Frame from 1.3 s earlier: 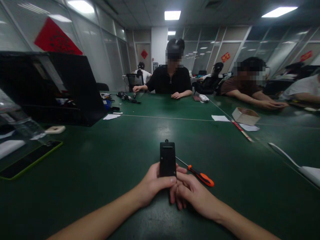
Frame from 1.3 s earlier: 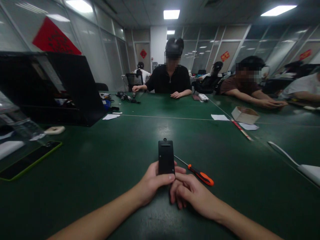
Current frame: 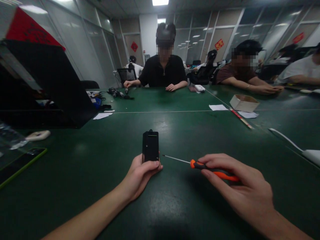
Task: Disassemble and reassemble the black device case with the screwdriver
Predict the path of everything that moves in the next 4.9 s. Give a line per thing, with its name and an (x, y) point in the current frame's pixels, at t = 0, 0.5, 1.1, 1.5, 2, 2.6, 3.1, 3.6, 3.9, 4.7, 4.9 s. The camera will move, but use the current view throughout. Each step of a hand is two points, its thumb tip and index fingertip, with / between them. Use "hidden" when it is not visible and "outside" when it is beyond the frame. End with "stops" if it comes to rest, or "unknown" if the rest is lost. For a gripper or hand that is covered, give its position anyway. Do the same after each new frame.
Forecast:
black device case body with green circuit board: (148, 149) (147, 150) (146, 151) (147, 151) (147, 153) (149, 154) stops
black device cover plate: (152, 149) (154, 150) (153, 151) (152, 151) (155, 152) (158, 154) stops
orange and black screwdriver: (205, 167) (200, 173) (201, 172) (204, 173) (206, 174) (205, 180) (190, 177) (204, 187) (203, 188) (196, 183) (186, 173)
left hand: (160, 161)/(159, 154) (161, 163)/(159, 155) (160, 163)/(158, 154) (161, 162)/(160, 153) (165, 164)/(161, 157) (166, 165)/(162, 158) (165, 165)/(161, 160) (165, 165)/(161, 160) (165, 166)/(161, 161) (164, 167)/(160, 164) (165, 167)/(160, 164)
right hand: (206, 171)/(206, 167) (199, 177)/(196, 174) (196, 172)/(195, 170) (195, 172)/(194, 172) (198, 169)/(196, 169) (193, 170)/(189, 172) (197, 187)/(182, 176) (189, 181)/(181, 170) (189, 175)/(181, 176) (199, 193)/(180, 176) (194, 184)/(180, 173)

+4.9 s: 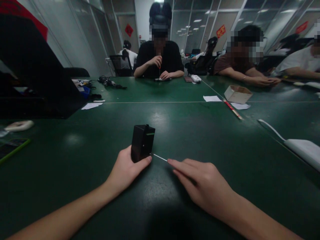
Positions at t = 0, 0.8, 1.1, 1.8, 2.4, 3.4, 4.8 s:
black device case body with green circuit board: (138, 143) (141, 146) (142, 146) (145, 147) (146, 147) (145, 150) (150, 153)
black device cover plate: (147, 143) (152, 145) (152, 145) (155, 146) (154, 147) (150, 153) (152, 155)
orange and black screwdriver: (166, 161) (181, 168) (182, 168) (184, 165) (182, 164) (180, 165) (178, 178)
left hand: (151, 156)/(148, 153) (154, 158)/(148, 157) (154, 158)/(148, 157) (154, 159)/(149, 158) (153, 155)/(148, 160) (149, 150)/(151, 150) (148, 151)/(152, 149)
right hand: (178, 172)/(165, 161) (173, 167)/(165, 160) (173, 167)/(164, 159) (185, 171)/(172, 160) (186, 170)/(172, 158) (182, 170)/(169, 160) (168, 178)/(158, 166)

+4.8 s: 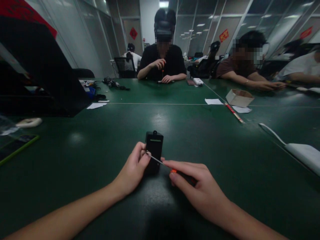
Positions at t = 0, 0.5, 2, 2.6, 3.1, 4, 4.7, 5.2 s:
black device case body with green circuit board: (153, 152) (149, 150) stops
black device cover plate: (154, 153) (152, 151) (158, 147) (156, 146) stops
orange and black screwdriver: (179, 175) (180, 171) (180, 173) (169, 165) (179, 173) (176, 170) (174, 169) (177, 169)
left hand: (151, 150)/(155, 148) (151, 147)/(154, 145) (152, 155)/(149, 139) stops
right hand: (170, 175)/(160, 163) (172, 170)/(162, 158) (171, 171)/(161, 166) (174, 172)/(163, 163) (171, 169)/(161, 164) (172, 169)/(161, 163) (172, 173)/(160, 168) (180, 178)/(165, 162)

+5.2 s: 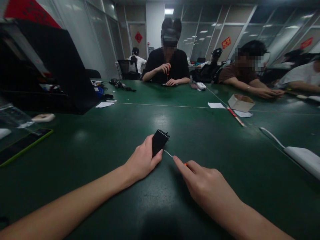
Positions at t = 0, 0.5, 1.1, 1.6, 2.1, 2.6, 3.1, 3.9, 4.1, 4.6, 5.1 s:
black device case body with green circuit board: (158, 145) (155, 142) (156, 143) (157, 143) (158, 143) (155, 149) (153, 151) (152, 152) (153, 152) (154, 155) (160, 167)
black device cover plate: (165, 142) (162, 142) (164, 142) (165, 142) (161, 144) (162, 150) (159, 151) (153, 147) (154, 147) (155, 151) (162, 162)
orange and black screwdriver: (185, 165) (188, 166) (183, 162) (187, 163) (183, 156) (178, 160) (184, 157) (183, 152) (183, 153) (175, 156) (174, 157)
left hand: (161, 149)/(157, 136) (159, 146)/(156, 138) (160, 148)/(156, 137) (160, 148)/(157, 137) (159, 142)/(165, 140) (166, 161)/(158, 139) (161, 158)/(154, 141) (156, 153)/(159, 142) (158, 151)/(159, 144) (158, 153)/(159, 144) (161, 175)/(165, 154)
right hand: (187, 172)/(173, 158) (177, 156)/(170, 153) (178, 160)/(168, 157) (191, 165)/(175, 153) (170, 156)/(174, 158) (166, 163)/(164, 154) (175, 159)/(172, 153) (194, 155)/(184, 149) (193, 155)/(183, 149) (178, 160)/(171, 154) (180, 160)/(173, 154)

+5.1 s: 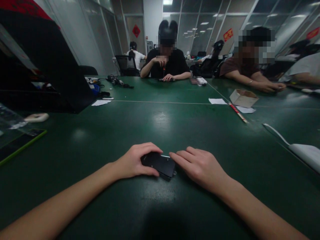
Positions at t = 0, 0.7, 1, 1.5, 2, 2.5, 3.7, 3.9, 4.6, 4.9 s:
black device case body with green circuit board: (158, 168) (159, 170) (159, 166) (159, 163) (163, 157) (163, 163) (163, 156) (164, 157) stops
black device cover plate: (159, 163) (159, 165) (151, 139) (139, 132) (156, 141) (162, 158) (165, 149) (164, 151) (167, 152) (166, 153)
orange and black screwdriver: (173, 158) (178, 161) (186, 156) (181, 164) (184, 157) (184, 160) (185, 153) stops
left hand: (158, 178)/(162, 154) (158, 176)/(161, 157) (147, 142)/(153, 141) (136, 126)/(147, 132) (150, 143)/(159, 146) (166, 167)/(167, 150) (151, 140)/(157, 142) (156, 146)/(161, 143) (154, 145)/(162, 139) (152, 143)/(161, 142)
right hand: (179, 161)/(171, 155) (176, 162)/(170, 158) (178, 157)/(174, 152) (167, 176)/(169, 160) (169, 163)/(172, 152) (169, 166)/(171, 152) (176, 149)/(172, 146) (174, 149)/(172, 145) (174, 150)/(175, 145) (172, 153)/(172, 147)

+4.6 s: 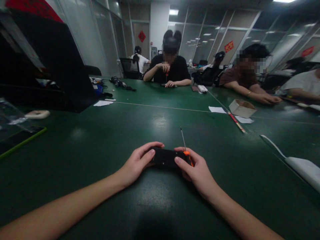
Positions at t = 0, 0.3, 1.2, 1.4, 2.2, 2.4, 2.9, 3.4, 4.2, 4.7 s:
black device case body with green circuit board: (166, 163) (165, 163) (160, 164) (160, 164) (161, 157) (161, 155) (161, 157) stops
black device cover plate: (166, 158) (166, 159) (159, 160) (159, 161) (163, 157) (163, 157) (163, 161) (163, 162) (163, 158) (163, 161)
orange and black screwdriver: (188, 158) (186, 158) (178, 163) (178, 162) (179, 163) (178, 163) (177, 165) stops
left hand: (155, 150)/(162, 145) (153, 148)/(161, 147) (159, 155)/(160, 142) (159, 155)/(160, 142) (163, 162)/(165, 149) (163, 162)/(165, 150) (165, 163)/(169, 150) (164, 165)/(169, 151) (163, 161)/(165, 148) (164, 162)/(167, 151)
right hand: (174, 156)/(175, 151) (172, 159)/(172, 152) (166, 163)/(165, 158) (166, 164)/(166, 160) (164, 167)/(166, 160) (162, 170)/(165, 160) (159, 176)/(162, 160) (160, 177)/(162, 161) (162, 170)/(165, 160) (161, 177)/(163, 161)

